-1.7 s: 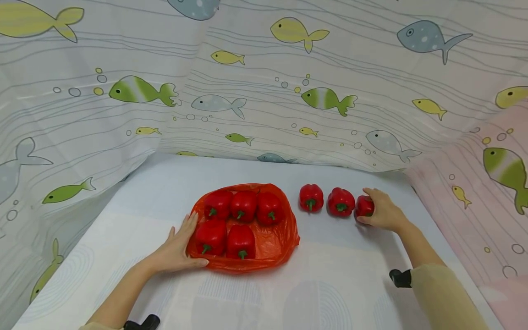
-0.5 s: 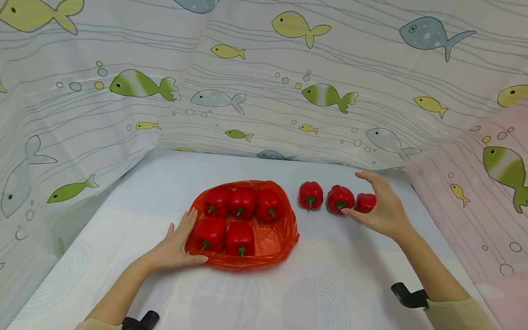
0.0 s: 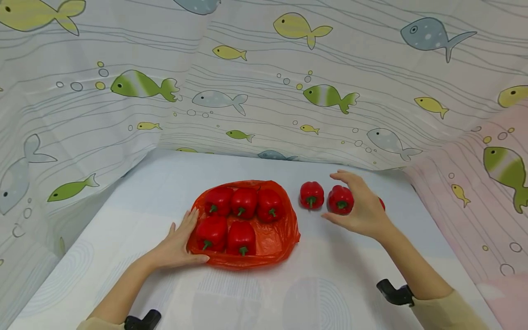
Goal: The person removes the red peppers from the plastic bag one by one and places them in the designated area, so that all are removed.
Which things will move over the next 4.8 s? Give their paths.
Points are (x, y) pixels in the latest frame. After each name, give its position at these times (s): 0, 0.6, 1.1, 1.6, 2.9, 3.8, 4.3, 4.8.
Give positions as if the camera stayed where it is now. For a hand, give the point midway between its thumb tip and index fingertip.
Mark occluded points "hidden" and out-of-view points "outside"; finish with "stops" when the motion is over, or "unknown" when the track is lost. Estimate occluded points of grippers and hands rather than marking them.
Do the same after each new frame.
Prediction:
red bell pepper: (241, 238) (241, 238) (241, 238) (241, 238) (241, 235) (251, 216) (261, 209) (271, 207)
right hand: (324, 198) (282, 206) (254, 213) (241, 221) (231, 235) (241, 216) (252, 210) (262, 209)

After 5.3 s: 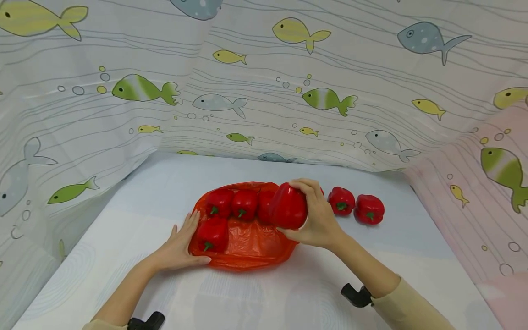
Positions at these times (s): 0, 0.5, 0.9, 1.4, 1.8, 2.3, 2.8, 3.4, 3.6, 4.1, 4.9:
red bell pepper: (288, 207) (309, 207) (321, 209) (328, 216) (322, 225) (315, 228) stops
right hand: (280, 208) (302, 208) (314, 210) (321, 216) (315, 225) (308, 225) (311, 224) (313, 214) (309, 213) (299, 211) (271, 209)

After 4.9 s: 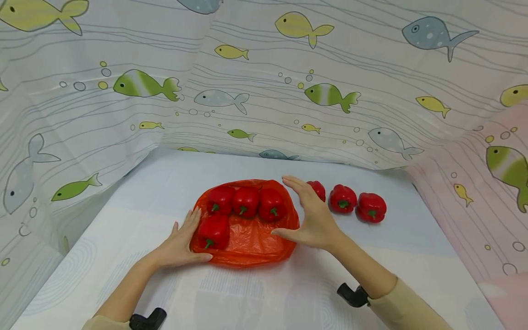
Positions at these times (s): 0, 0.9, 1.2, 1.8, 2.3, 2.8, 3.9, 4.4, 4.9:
red bell pepper: (214, 232) (214, 232) (214, 232) (214, 232) (214, 232) (210, 232) (223, 215) (235, 206) (245, 204)
right hand: (273, 207) (237, 211) (226, 215) (209, 219) (203, 222) (197, 227) (214, 214) (225, 205) (236, 203)

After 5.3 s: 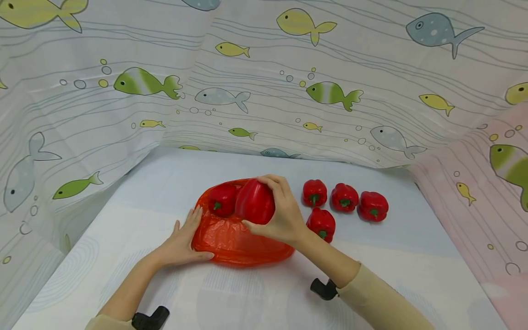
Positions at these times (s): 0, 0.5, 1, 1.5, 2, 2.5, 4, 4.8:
red bell pepper: (256, 202) (267, 201) (281, 201) (304, 201) (327, 202) (348, 205) (355, 230) (349, 230)

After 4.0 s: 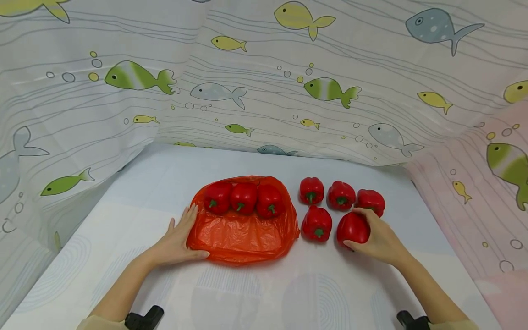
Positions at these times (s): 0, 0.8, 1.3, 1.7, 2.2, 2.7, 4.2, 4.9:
right hand: (345, 228) (336, 228) (348, 211) (336, 207) (302, 207) (279, 204) (246, 195) (254, 200)

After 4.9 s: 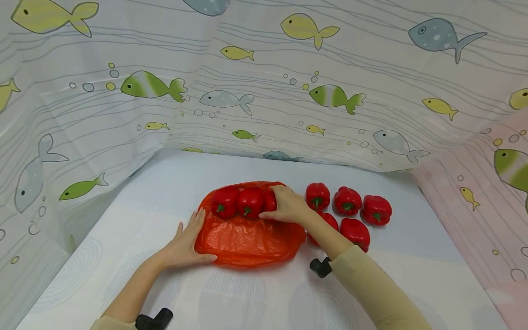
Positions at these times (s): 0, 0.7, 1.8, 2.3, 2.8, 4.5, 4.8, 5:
red bell pepper: (273, 202) (270, 207) (278, 197) (291, 195) (313, 193) (389, 211) (389, 226) (386, 234)
right hand: (260, 203) (258, 210) (268, 197) (282, 195) (305, 193) (382, 212) (382, 228) (378, 236)

